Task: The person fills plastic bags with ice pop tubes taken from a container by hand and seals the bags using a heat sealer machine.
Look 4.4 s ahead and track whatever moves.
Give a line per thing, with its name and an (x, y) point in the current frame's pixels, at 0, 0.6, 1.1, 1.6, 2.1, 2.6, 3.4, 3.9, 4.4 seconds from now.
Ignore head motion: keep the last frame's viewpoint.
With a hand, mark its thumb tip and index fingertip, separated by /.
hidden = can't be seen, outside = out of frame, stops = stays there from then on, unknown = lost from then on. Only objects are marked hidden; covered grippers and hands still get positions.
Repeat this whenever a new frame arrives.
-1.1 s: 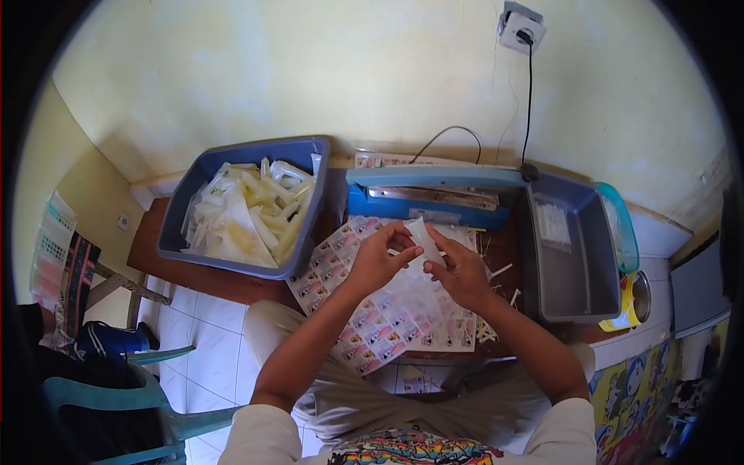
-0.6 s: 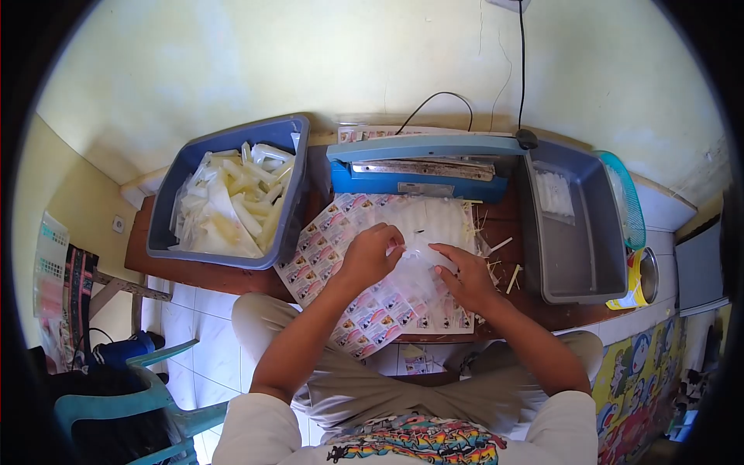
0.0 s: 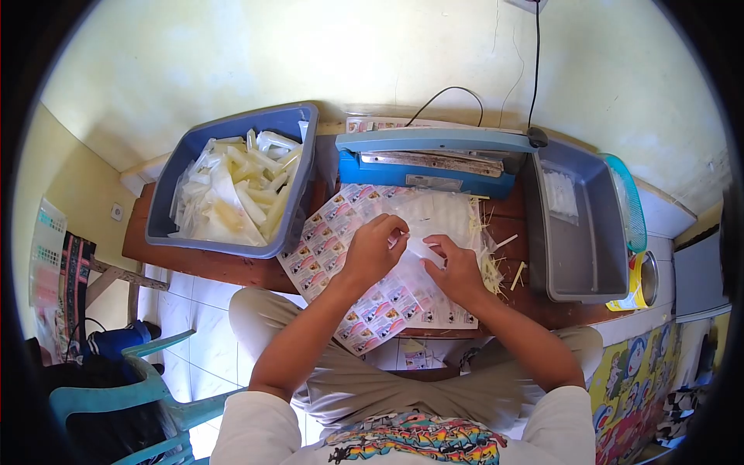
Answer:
white ice pop tube: (423, 250) (404, 252) (399, 245) hidden hidden hidden hidden hidden hidden
clear plastic bag of white ice pop tubes: (435, 214) (435, 214) (414, 216) (421, 213) (436, 213) (438, 213) (442, 215) (437, 219) (438, 221)
left hand: (405, 238)/(403, 230) (394, 249)/(402, 239) (390, 258)/(401, 239) (395, 263)/(410, 240) (400, 248)/(411, 236) (412, 253)/(422, 228) (405, 247)/(418, 230) (396, 250)/(412, 230) (397, 251)/(411, 232)
right hand: (423, 262)/(427, 241) (404, 271)/(409, 250) (409, 259)/(418, 228) (419, 254)/(419, 224) (431, 249)/(427, 232) (455, 252)/(455, 225) (470, 246)/(467, 229) (474, 251)/(468, 232) (473, 252)/(468, 232)

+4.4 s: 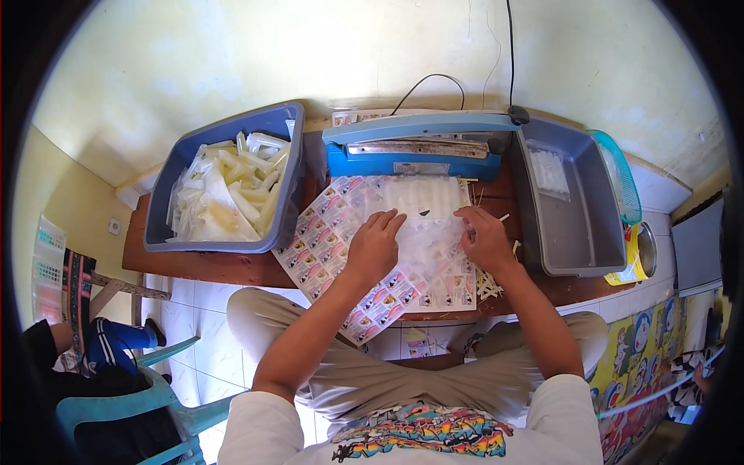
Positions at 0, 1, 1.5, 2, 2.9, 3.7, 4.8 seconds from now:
clear plastic bag of white ice pop tubes: (423, 199) (427, 203) (431, 182) (430, 179) (430, 173) (426, 172) (434, 172)
left hand: (390, 237)/(402, 217) (389, 232)/(394, 225) (385, 161)/(388, 153) (390, 149)/(390, 147) (395, 166)/(389, 148) (393, 168)/(390, 145) (411, 175)/(400, 147)
right hand: (465, 233)/(459, 214) (475, 223)/(475, 219) (490, 166)/(484, 159) (487, 153)/(481, 148) (474, 151)/(473, 141) (461, 168)/(465, 140) (516, 117)/(505, 102)

